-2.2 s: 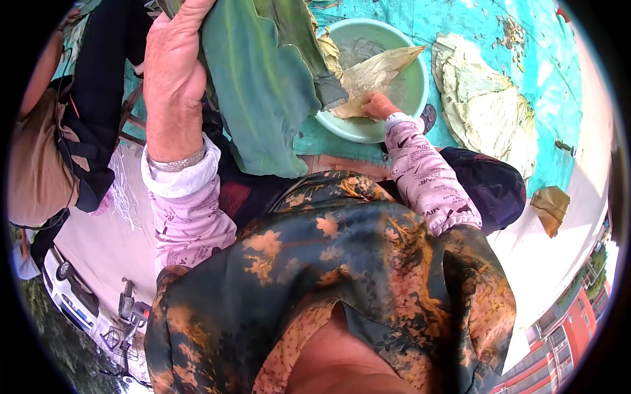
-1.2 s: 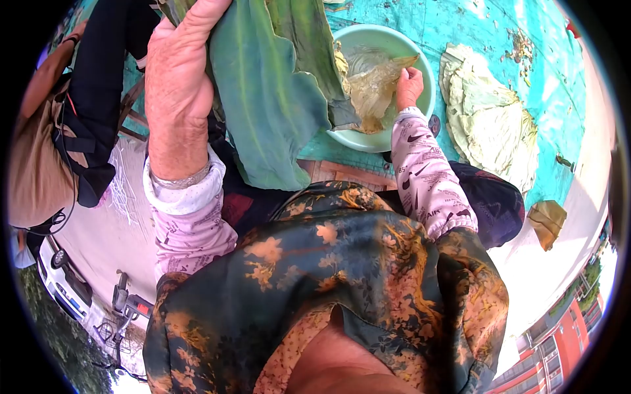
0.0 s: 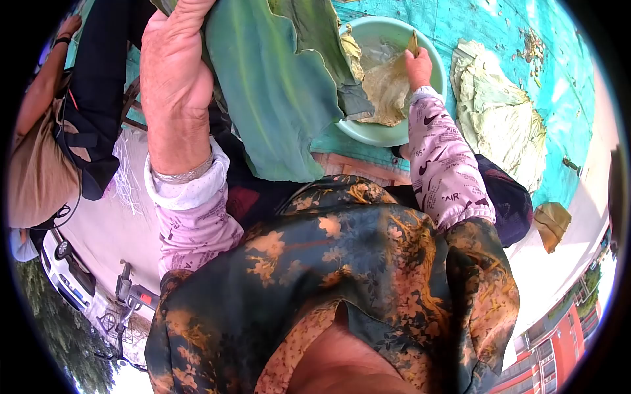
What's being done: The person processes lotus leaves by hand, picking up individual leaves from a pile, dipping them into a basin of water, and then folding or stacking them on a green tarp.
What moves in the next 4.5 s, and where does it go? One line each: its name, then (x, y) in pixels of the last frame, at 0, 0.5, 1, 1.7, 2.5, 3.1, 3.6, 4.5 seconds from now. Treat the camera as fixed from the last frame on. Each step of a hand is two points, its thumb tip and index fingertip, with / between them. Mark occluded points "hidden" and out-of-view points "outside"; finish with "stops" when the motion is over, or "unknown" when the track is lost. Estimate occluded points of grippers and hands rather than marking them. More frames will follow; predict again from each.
bunch of dark green lotus leaves: (323, 44) (315, 31) outside (314, 3) (332, 0) outside (308, 76) (297, 56)
tan dried lotus leaf: (388, 89) (392, 84) (362, 156) stops
green folded lotus leaf: (271, 91) (271, 83) (291, 43) (348, 69) (347, 67) (416, 29) (414, 53) (389, 80)
left hand: outside outside outside outside outside outside (352, 49)/(363, 15) (327, 19)/outside
right hand: (405, 51)/(415, 49) (368, 99)/(385, 75) (404, 15)/(404, 10) (393, 28)/(396, 18) (359, 64)/(364, 38) (497, 46)/(475, 18) (434, 42)/(433, 12) (426, 44)/(421, 26)

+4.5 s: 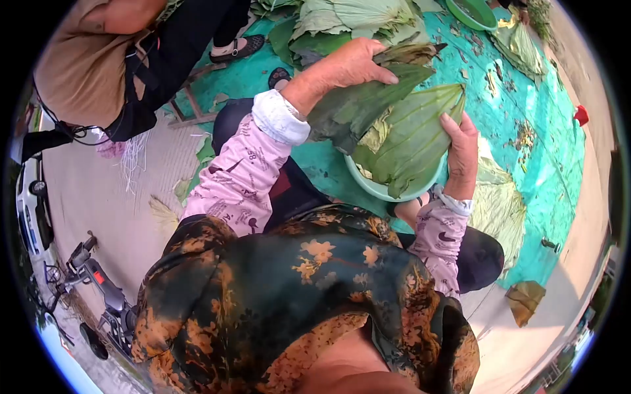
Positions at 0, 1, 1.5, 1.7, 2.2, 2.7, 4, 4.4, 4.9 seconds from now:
bunch of dark green lotus leaves: (363, 98) (360, 88) (371, 77) (368, 79) (373, 84) (372, 82) (360, 81) (353, 82) (354, 80)
green folded lotus leaf: (416, 136) (381, 138) (378, 137) (382, 136) (407, 132) (384, 142) (398, 131) (407, 126) (410, 116)
left hand: (394, 80)/(396, 63) (381, 55)/(380, 41) (382, 54)/(379, 38) (380, 53)/(379, 36) (401, 39)/(399, 26) (399, 38)/(397, 23) (388, 31)/(386, 21) (386, 32)/(384, 23) (389, 38)/(387, 28)
right hand: (447, 114)/(445, 102) (398, 147)/(399, 138) (383, 148)/(381, 138) (385, 146)/(384, 139) (426, 117)/(429, 115) (395, 138)/(396, 128) (416, 122)/(414, 117) (429, 116)/(427, 112) (440, 112)/(436, 106)

